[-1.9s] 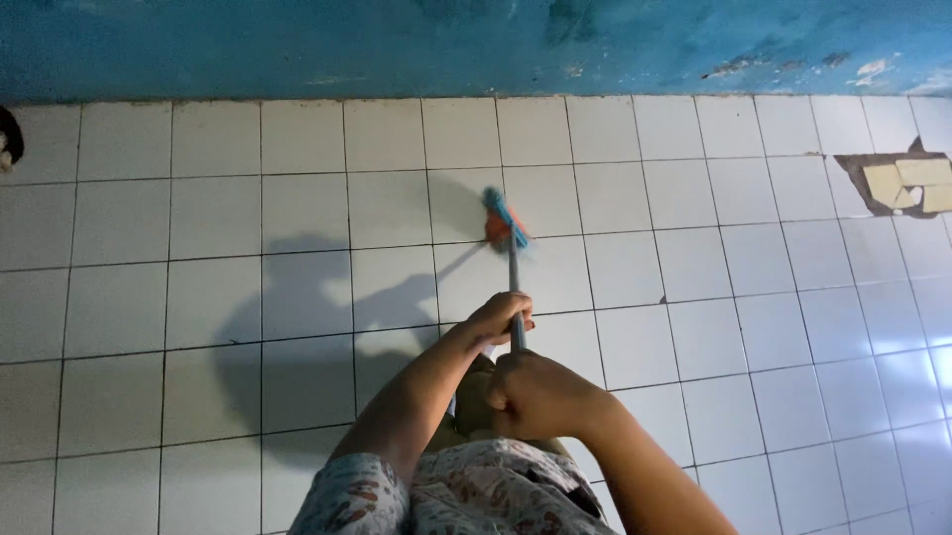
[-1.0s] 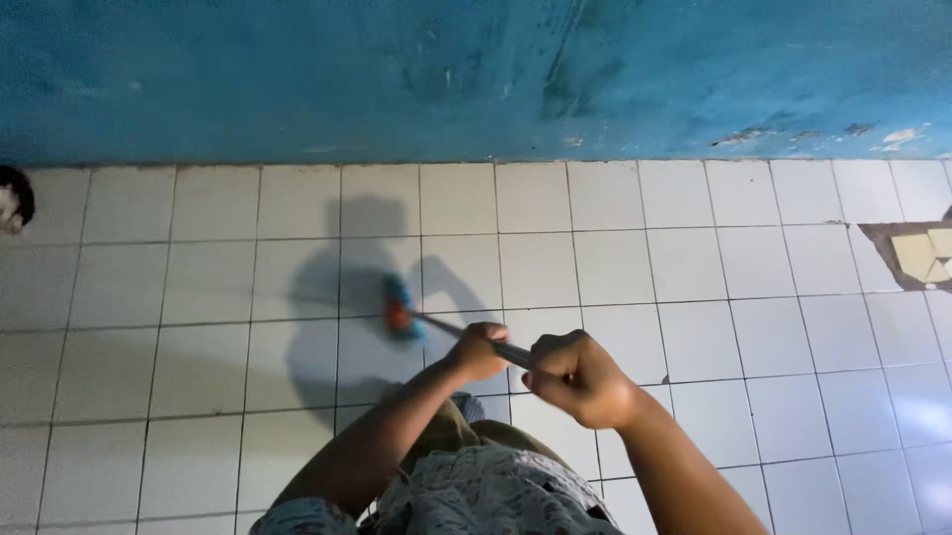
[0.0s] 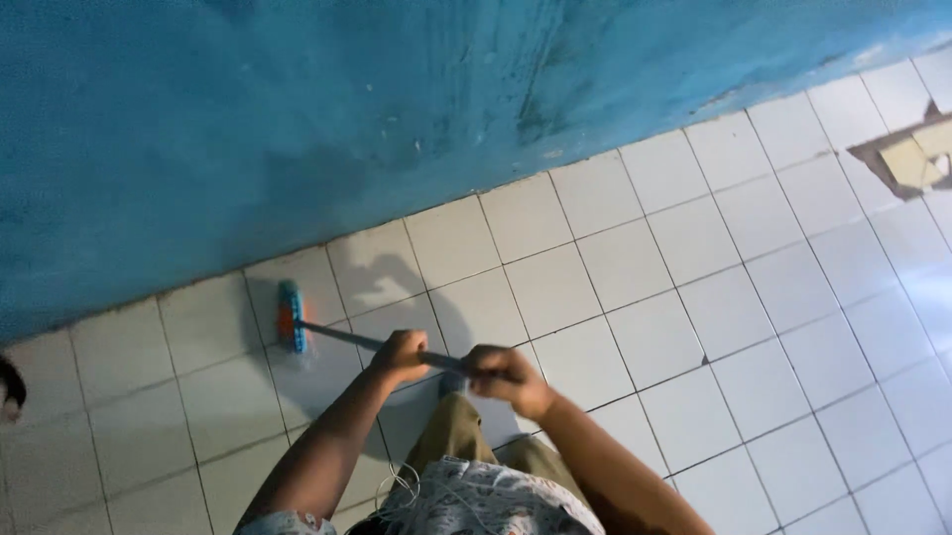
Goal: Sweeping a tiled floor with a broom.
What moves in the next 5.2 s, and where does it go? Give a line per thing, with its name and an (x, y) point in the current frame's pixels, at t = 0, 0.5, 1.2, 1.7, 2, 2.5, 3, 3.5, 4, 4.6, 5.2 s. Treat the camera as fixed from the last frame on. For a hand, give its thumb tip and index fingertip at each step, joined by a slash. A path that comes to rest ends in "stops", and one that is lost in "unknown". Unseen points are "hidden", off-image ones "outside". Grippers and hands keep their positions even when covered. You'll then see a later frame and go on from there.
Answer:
blue and orange broom with grey handle: (295, 320) (486, 225) (340, 368) (376, 473) (465, 511) (235, 441) (191, 393) outside (95, 496) outside outside
left hand: (430, 356)/(420, 352) (542, 327)/(511, 321) (450, 444)/(442, 433) outside outside outside/(346, 524) (269, 507)/(272, 496) outside outside outside outside
right hand: (485, 387)/(481, 377) (503, 399)/(530, 397) (520, 505)/(519, 508) outside outside outside outside outside outside outside outside

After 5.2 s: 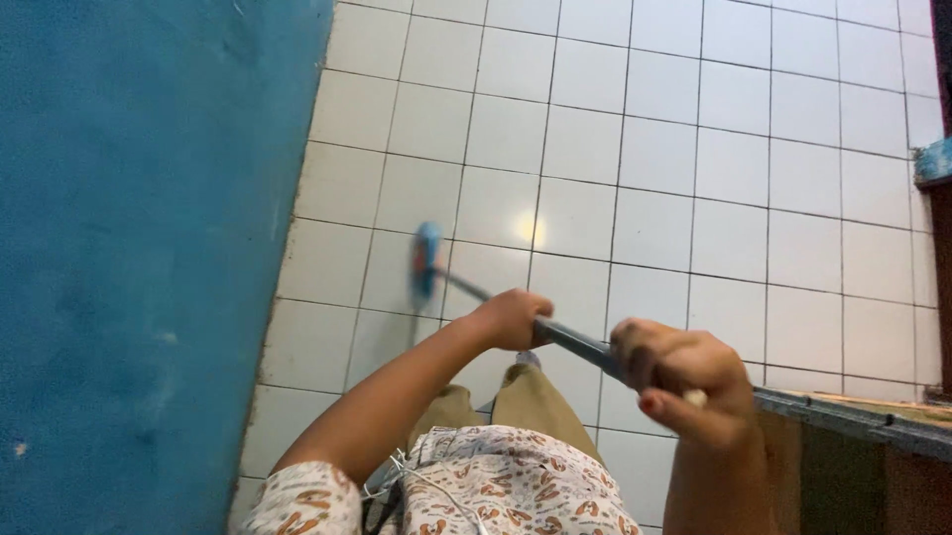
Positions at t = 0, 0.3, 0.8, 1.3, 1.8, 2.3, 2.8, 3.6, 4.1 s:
blue and orange broom with grey handle: (427, 263) (263, 349) (403, 330) (536, 339) outside outside (577, 387) outside outside
left hand: (549, 342)/(539, 328) (405, 392)/(394, 380) (492, 422)/(486, 411) (564, 466)/(549, 452) outside outside (495, 501)/(504, 499) outside outside
right hand: (641, 408)/(675, 414) (420, 391)/(430, 404) (474, 492)/(523, 525) outside outside outside outside outside outside

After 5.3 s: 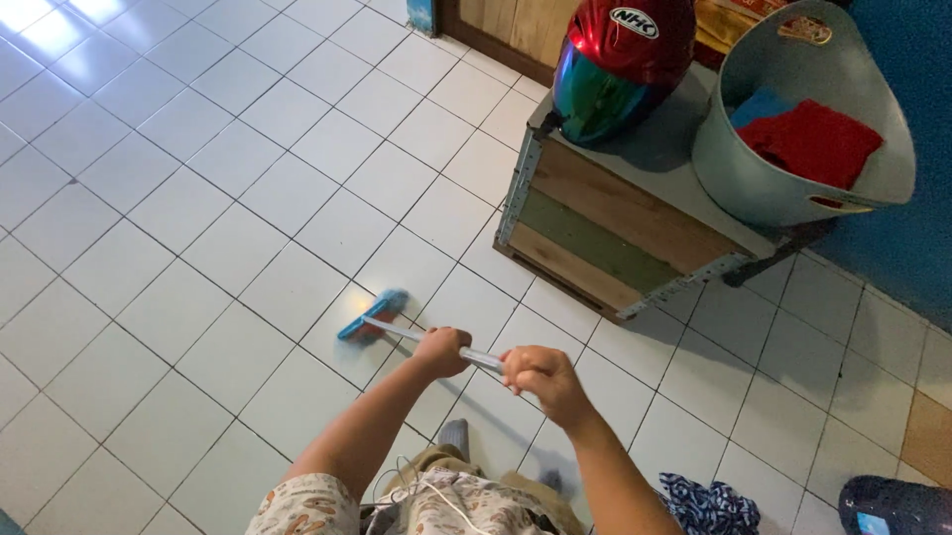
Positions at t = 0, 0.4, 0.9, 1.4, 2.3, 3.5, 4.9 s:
blue and orange broom with grey handle: (370, 317) (507, 330) (608, 332) (434, 361) (493, 313) (433, 298) (515, 216)
left hand: (466, 359)/(463, 357) (620, 378)/(608, 366) (661, 370)/(653, 363) (523, 372)/(513, 373) (549, 334)/(545, 328) (542, 297)/(533, 294) (537, 236)/(528, 241)
right hand: (520, 379)/(525, 393) (725, 376)/(738, 399) (722, 365)/(743, 369) (599, 388)/(613, 379) (526, 350)/(535, 356) (566, 227)/(580, 256) (542, 153)/(544, 168)

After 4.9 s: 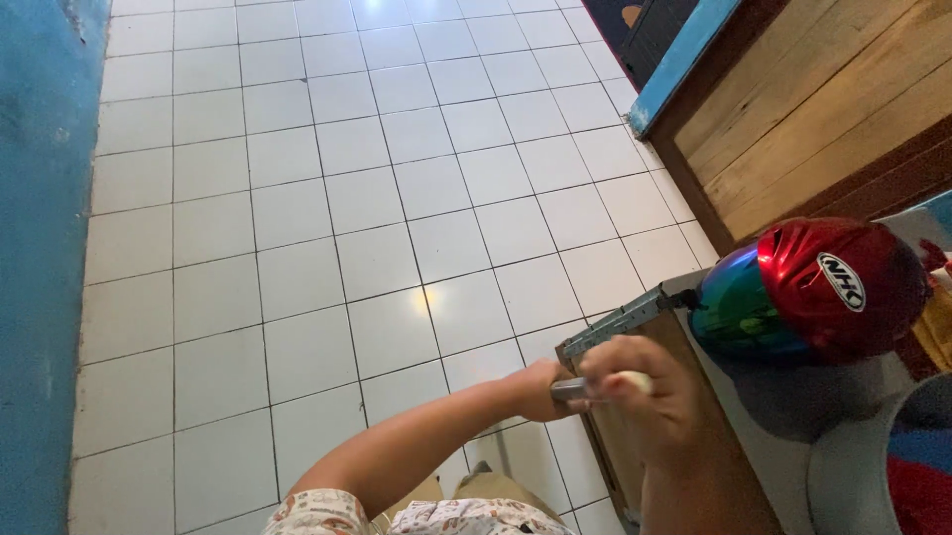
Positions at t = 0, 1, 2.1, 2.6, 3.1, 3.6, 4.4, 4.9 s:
blue and orange broom with grey handle: (567, 389) (300, 360) (118, 416) (33, 519) (225, 336) (63, 383) (216, 329) (148, 299)
left hand: (582, 410)/(571, 405) (407, 381)/(398, 375) (315, 390)/(298, 386) (254, 417)/(248, 420) (314, 355)/(309, 362) (280, 371)/(266, 361) (316, 340)/(325, 324) (303, 312)/(304, 300)
right hand: (621, 383)/(614, 394) (375, 369)/(388, 388) (247, 371)/(288, 371) (212, 354)/(209, 381) (145, 380)/(177, 392) (177, 347)/(216, 365) (210, 333)/(232, 337) (212, 282)/(261, 280)

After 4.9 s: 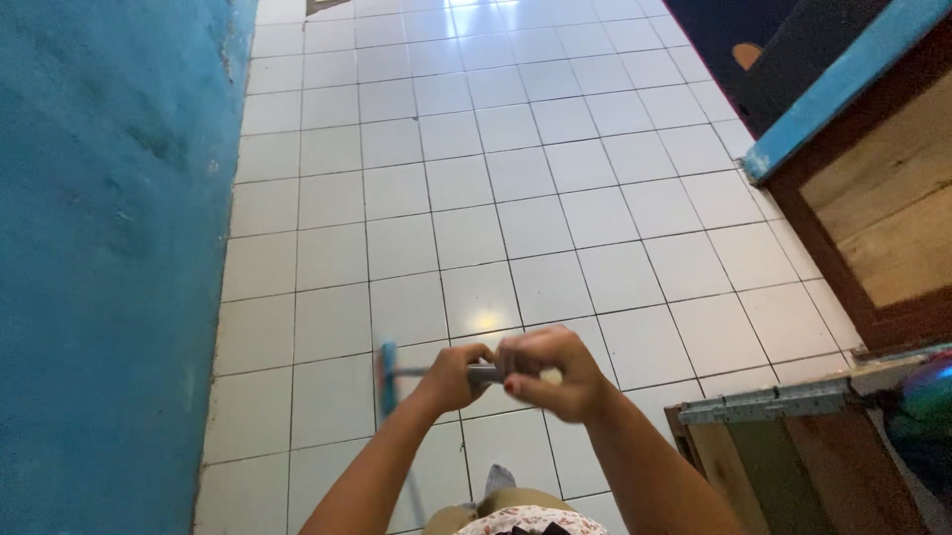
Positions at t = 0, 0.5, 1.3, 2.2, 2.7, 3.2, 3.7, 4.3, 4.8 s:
blue and orange broom with grey handle: (388, 374) (350, 449) (294, 416) (260, 397) (215, 394) (166, 491) (309, 367) (122, 430) (80, 463)
left hand: (490, 381)/(490, 368) (453, 406)/(449, 400) (429, 384)/(424, 380) (360, 400)/(365, 388) (367, 363)/(355, 355) (325, 436)/(318, 439) (391, 387)/(392, 384) (306, 405)/(311, 397) (262, 449)/(261, 453)
right hand: (503, 391)/(541, 389) (463, 383)/(484, 387) (402, 356)/(434, 377) (270, 430)/(287, 435) (325, 349)/(332, 337) (282, 396)/(294, 409) (311, 422)/(337, 420) (243, 422)/(265, 431) (175, 495)/(198, 492)

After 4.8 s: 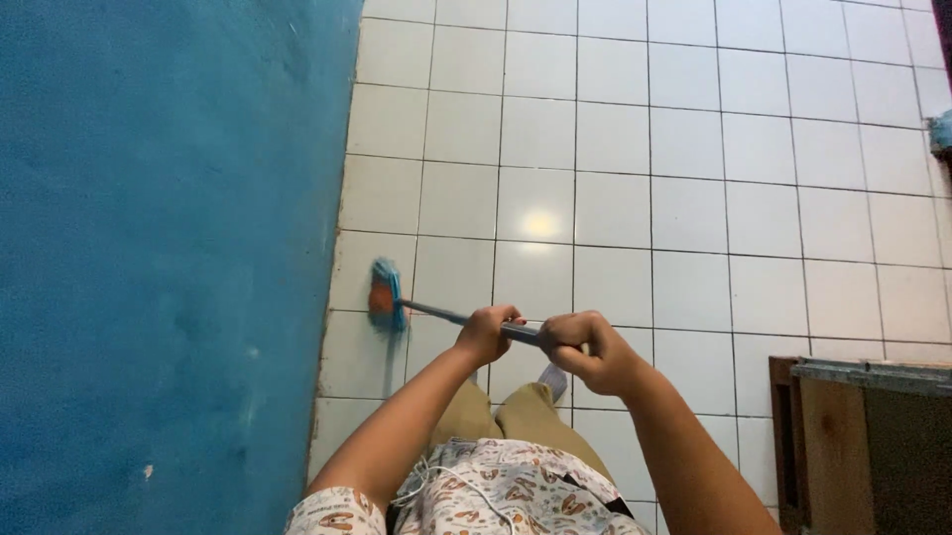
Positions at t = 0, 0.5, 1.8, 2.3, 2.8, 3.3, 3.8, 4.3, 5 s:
blue and orange broom with grey handle: (388, 297) (402, 276) (404, 261) (321, 318) (328, 383) (454, 217) (344, 251) (367, 241) (516, 107)
left hand: (521, 320)/(514, 322) (534, 317)/(528, 320) (519, 321)/(500, 314) (502, 293)/(495, 284) (484, 354)/(466, 358) (497, 282)/(482, 284) (489, 288)/(471, 290) (502, 272)/(487, 276) (575, 178)/(561, 179)
right hand: (558, 356)/(573, 358) (559, 378)/(578, 385) (532, 394)/(551, 384) (578, 269)/(604, 275) (512, 330)/(528, 338) (446, 380)/(458, 371) (486, 352)/(519, 350) (529, 286)/(543, 288) (634, 198)/(650, 184)

